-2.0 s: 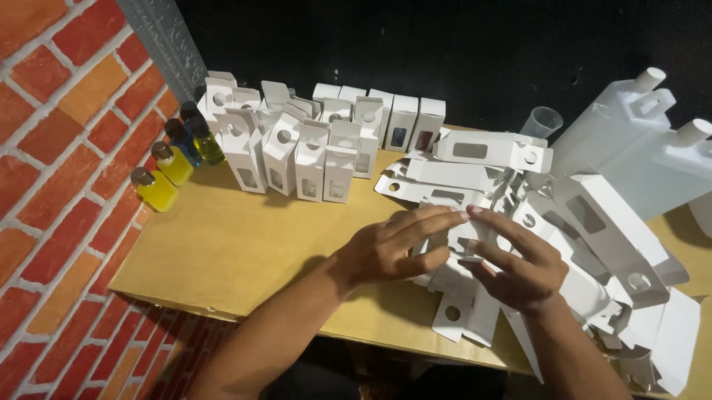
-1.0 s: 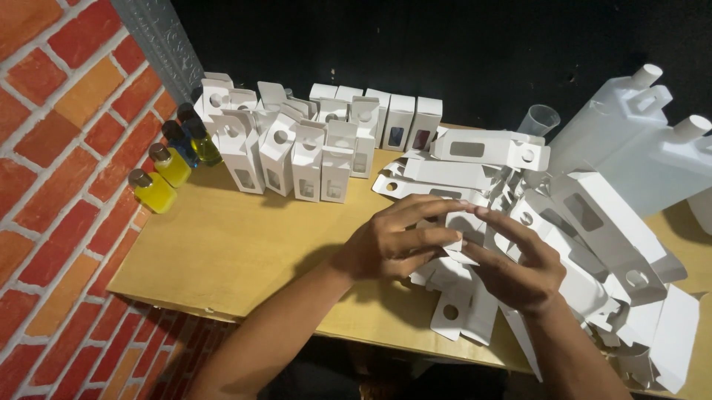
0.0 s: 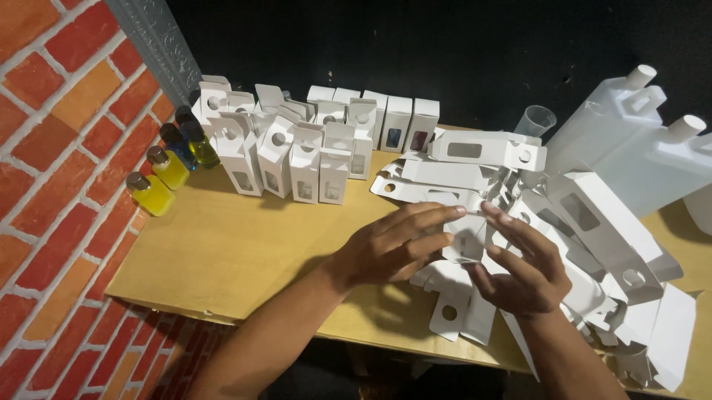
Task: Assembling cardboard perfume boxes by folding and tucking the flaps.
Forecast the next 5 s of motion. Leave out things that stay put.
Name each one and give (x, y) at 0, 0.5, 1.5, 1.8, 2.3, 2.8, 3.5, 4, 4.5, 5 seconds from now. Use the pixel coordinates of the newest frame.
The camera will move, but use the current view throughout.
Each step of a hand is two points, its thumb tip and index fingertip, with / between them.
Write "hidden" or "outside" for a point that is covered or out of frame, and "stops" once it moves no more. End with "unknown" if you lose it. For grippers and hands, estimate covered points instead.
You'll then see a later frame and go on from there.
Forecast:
white window box with open top flaps: (465, 234) (463, 230) (466, 232) (464, 232) (461, 215) (463, 195) (487, 205) (485, 204) (477, 204) (454, 210)
left hand: (447, 250)/(454, 242) (446, 250)/(456, 250) (445, 248)/(455, 245) (445, 250)/(451, 246) (442, 245)/(448, 246) (435, 241)/(419, 206) (438, 237)/(447, 236) (459, 264)/(454, 231) (446, 252)/(460, 226) (447, 255)/(433, 221)
right hand: (465, 259)/(482, 250) (446, 252)/(464, 238) (468, 244)/(466, 260) (468, 236)/(466, 256) (455, 258)/(522, 209) (483, 215)/(577, 165) (502, 228)/(481, 185) (482, 234)/(487, 191) (481, 235)/(485, 186) (462, 248)/(477, 201)

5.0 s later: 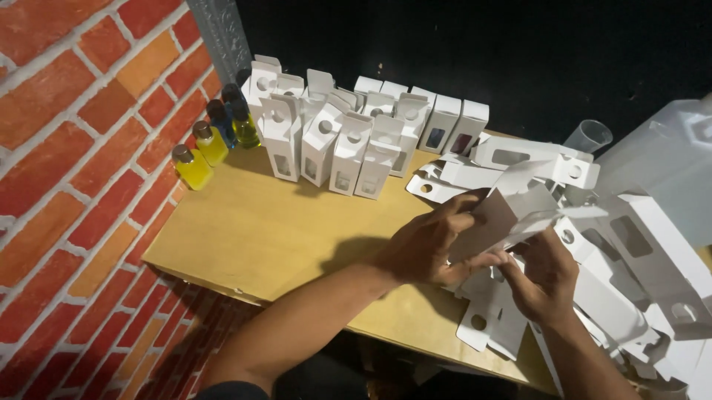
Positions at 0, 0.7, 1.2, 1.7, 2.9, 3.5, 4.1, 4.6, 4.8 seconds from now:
white window box with open top flaps: (501, 220) (499, 218) (518, 215) (532, 206) (534, 207) (531, 205) (545, 204) (543, 209) (534, 198)
left hand: (491, 265)/(481, 229) (489, 258)/(460, 234) (497, 258)/(497, 199) (494, 258)/(495, 201) (496, 255)/(498, 199) (497, 257)/(498, 199) (493, 246)/(498, 191) (496, 244)/(508, 203) (496, 239)/(496, 210)
right hand: (500, 259)/(524, 213) (485, 267)/(501, 236) (487, 271)/(496, 239) (498, 269)/(522, 222) (511, 263)/(533, 224) (502, 262)/(523, 218) (504, 254)/(526, 220) (505, 252)/(514, 226) (513, 253)/(512, 221)

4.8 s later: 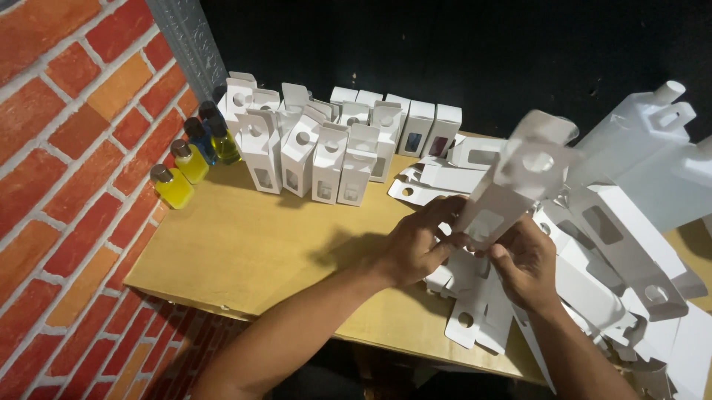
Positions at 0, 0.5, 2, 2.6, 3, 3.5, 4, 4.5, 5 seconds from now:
white window box with open top flaps: (506, 193) (509, 193) (494, 241) (512, 207) (507, 210) (503, 203) (505, 208) (511, 220) (514, 210)
left hand: (472, 235)/(471, 207) (477, 245)/(471, 205) (461, 223)/(479, 196) (465, 252)/(481, 195) (467, 257)/(478, 192) (474, 260)/(467, 200) (478, 261)/(470, 211) (474, 266)/(478, 233) (477, 255)/(473, 218)
right hand: (492, 248)/(489, 217) (504, 245)/(506, 211) (490, 240)/(501, 199) (484, 250)/(502, 206) (501, 250)/(502, 214) (505, 240)/(486, 225) (514, 248)/(493, 223) (504, 254)/(475, 232) (504, 253)/(516, 213)

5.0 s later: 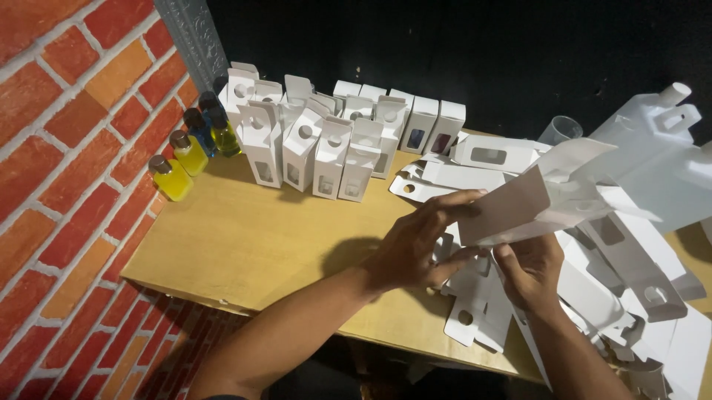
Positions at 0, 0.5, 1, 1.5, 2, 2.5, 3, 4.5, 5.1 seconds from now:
white window box with open top flaps: (517, 209) (510, 232) (469, 226) (487, 222) (451, 191) (396, 172) (390, 171) stops
left hand: (480, 254)/(477, 216) (464, 232)/(471, 208) (463, 240)/(454, 206) (486, 263)/(468, 207) (396, 205)/(391, 182) (288, 146)/(319, 106) (302, 123)/(305, 97) (296, 174)/(305, 142) (307, 176)/(304, 152)
right hand: (506, 252)/(518, 212) (485, 235)/(498, 206) (473, 246)/(487, 211) (461, 251)/(487, 215) (440, 231)/(452, 190) (397, 209)/(399, 190) (387, 207)/(387, 179) (385, 204)/(390, 179) (392, 201)/(392, 183)

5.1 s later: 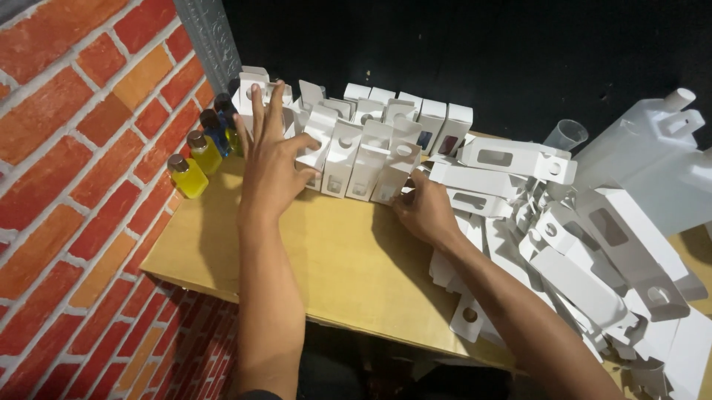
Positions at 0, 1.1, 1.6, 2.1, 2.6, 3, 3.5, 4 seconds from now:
white perfume box with window: (315, 152) (308, 157) (312, 160) (300, 169) stops
left hand: (317, 176)/(316, 153) (309, 165)/(300, 159) (309, 166)/(311, 154) (264, 127)/(300, 105) (293, 117)/(298, 112) (295, 127)/(305, 93) (270, 182)/(243, 105) (259, 169)/(240, 125)

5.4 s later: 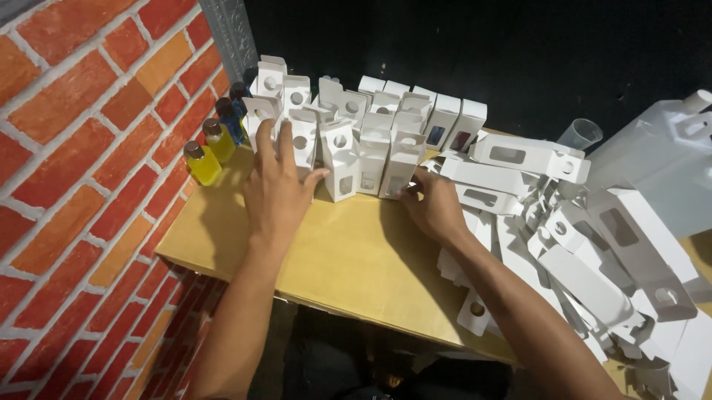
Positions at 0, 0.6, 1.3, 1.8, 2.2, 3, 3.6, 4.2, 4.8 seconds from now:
left hand: (323, 175)/(287, 126) (325, 185)/(347, 138) (476, 302)/(494, 240) (491, 233)/(481, 183) (485, 234)/(488, 209) (492, 250)/(488, 238) (343, 217)/(304, 216) (334, 209)/(303, 206) (353, 228)/(335, 229)
right hand: (406, 195)/(401, 176) (400, 197)/(400, 175) (505, 230)/(539, 195) (499, 231)/(521, 193) (509, 225)/(516, 206) (504, 234)/(507, 210) (519, 224)/(526, 208) (556, 214)/(597, 186) (560, 215)/(596, 193)

